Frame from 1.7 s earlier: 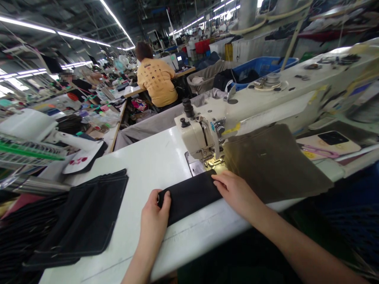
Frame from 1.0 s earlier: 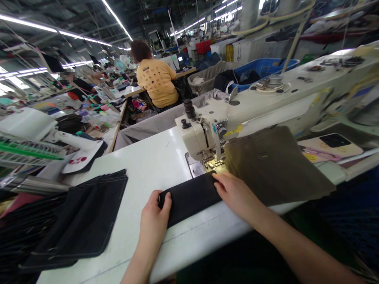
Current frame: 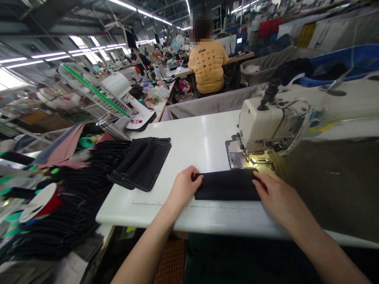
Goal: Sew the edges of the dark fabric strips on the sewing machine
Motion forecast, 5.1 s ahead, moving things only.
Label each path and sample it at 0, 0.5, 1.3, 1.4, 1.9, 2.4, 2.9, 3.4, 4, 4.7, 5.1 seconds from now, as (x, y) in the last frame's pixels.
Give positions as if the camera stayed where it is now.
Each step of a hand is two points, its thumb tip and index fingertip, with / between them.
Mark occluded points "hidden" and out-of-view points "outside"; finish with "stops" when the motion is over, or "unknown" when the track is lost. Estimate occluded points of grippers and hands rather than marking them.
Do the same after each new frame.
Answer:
folded black fabric strip: (226, 185) (226, 185) (230, 167) (229, 166) (230, 169) (232, 151) (232, 152) (231, 150) (233, 147) (230, 140) (230, 140)
left hand: (200, 177)/(198, 180) (199, 176)/(199, 178) (234, 156)/(231, 145) (235, 154)/(232, 143) (238, 175)/(235, 157) (240, 156)/(242, 148) (240, 157)/(241, 150) (240, 156)/(240, 149) (240, 173)/(249, 170) (239, 164)/(247, 158) (239, 164)/(247, 158)
right hand: (257, 180)/(252, 174) (256, 181)/(252, 174) (251, 192)/(245, 185) (251, 191)/(245, 183) (256, 200)/(247, 190) (250, 180)/(246, 171) (251, 179)/(247, 172) (251, 178)/(246, 171) (251, 176)/(246, 169) (252, 180)/(248, 171) (253, 181)/(248, 172)

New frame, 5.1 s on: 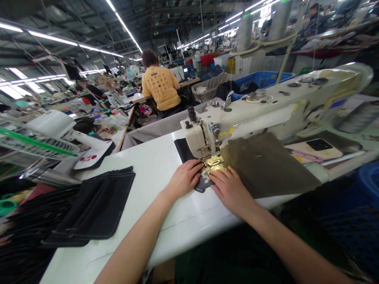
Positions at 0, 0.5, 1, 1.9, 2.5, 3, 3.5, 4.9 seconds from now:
folded black fabric strip: (187, 155) (186, 155) (186, 155) (184, 192) (185, 189) (184, 187) (183, 182) (177, 170)
left hand: (199, 174)/(205, 166) (199, 173)/(203, 165) (199, 174)/(203, 165) (205, 180)/(210, 174) (204, 177)/(209, 173) (208, 187)/(212, 182) (208, 188)/(211, 181) (200, 173)/(205, 167)

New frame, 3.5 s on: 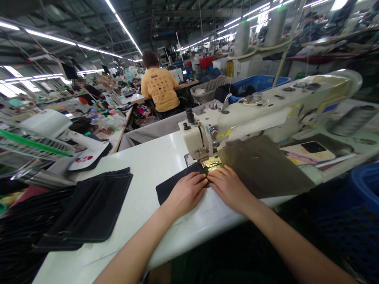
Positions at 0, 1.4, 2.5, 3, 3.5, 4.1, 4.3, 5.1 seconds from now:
folded black fabric strip: (181, 183) (175, 171) (184, 192) (184, 193) (184, 193) (183, 185) (184, 185) (182, 183)
left hand: (206, 189)/(209, 182) (198, 175)/(203, 169) (200, 189)/(205, 182) (203, 187)/(207, 174) (204, 189)/(210, 179) (204, 180)/(207, 172) (204, 179)/(208, 172) (206, 194)/(211, 186)
right hand: (210, 183)/(205, 179) (209, 186)/(205, 180) (223, 193)/(213, 197) (221, 194)/(212, 194) (220, 197)/(214, 201) (217, 188)/(205, 186) (217, 188)/(206, 186) (220, 190)/(206, 187)

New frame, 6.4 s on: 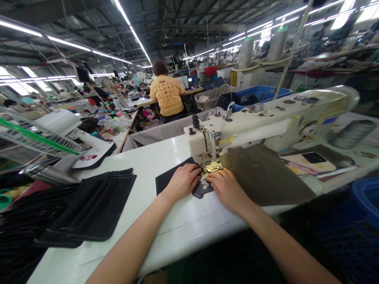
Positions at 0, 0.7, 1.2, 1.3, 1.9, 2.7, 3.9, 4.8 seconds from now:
folded black fabric strip: (176, 177) (210, 208) (209, 204) (208, 199) (203, 191) (192, 202) (124, 190) (124, 190)
black fabric piece with olive backing: (262, 175) (262, 175) (262, 175) (262, 175) (262, 175) (261, 177) (198, 210) (188, 196)
left hand: (201, 178)/(203, 172) (205, 186)/(208, 179) (204, 182)/(207, 176) (202, 179)/(206, 173) (206, 187)/(204, 174) (183, 192)/(178, 196) (169, 226)/(187, 215) (171, 202)/(167, 207)
right hand: (212, 183)/(205, 181) (211, 186)/(205, 182) (210, 184)/(206, 181) (210, 182)/(205, 179) (210, 187)/(207, 185) (233, 189)/(243, 194) (236, 256)/(211, 219) (212, 195)/(207, 192)

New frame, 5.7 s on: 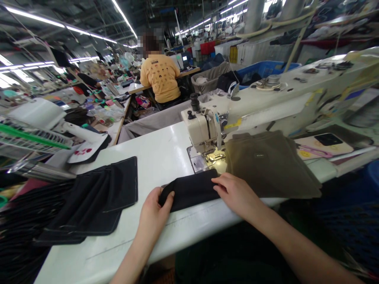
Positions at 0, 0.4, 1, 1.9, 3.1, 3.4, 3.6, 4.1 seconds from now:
black fabric piece with olive backing: (191, 189) (191, 189) (191, 190) (191, 192) (191, 199) (191, 197) (195, 195) (195, 164)
left hand: (172, 192)/(167, 201) (171, 191)/(167, 199) (172, 192)/(167, 200) (173, 193)/(168, 199) (165, 196)/(161, 201) (165, 195)/(165, 196) (167, 196)/(175, 194) (199, 158)/(198, 149)

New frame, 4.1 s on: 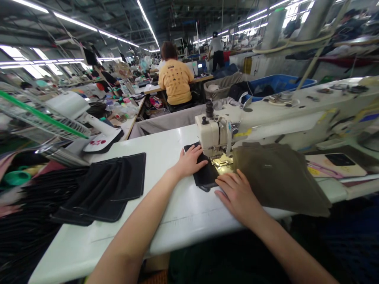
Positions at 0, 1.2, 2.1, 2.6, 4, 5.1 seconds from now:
black fabric piece with olive backing: (201, 166) (201, 161) (184, 170) (190, 183) (187, 167) (189, 173)
left hand: (206, 162)/(205, 152) (212, 185)/(218, 181) (210, 177)/(212, 170) (209, 180)/(217, 175) (208, 173)/(214, 169) (202, 168)/(207, 164)
right hand: (217, 189)/(214, 183) (218, 186)/(214, 179) (217, 181)/(214, 174) (216, 182)/(215, 179) (215, 177)/(214, 171) (221, 183)/(216, 177)

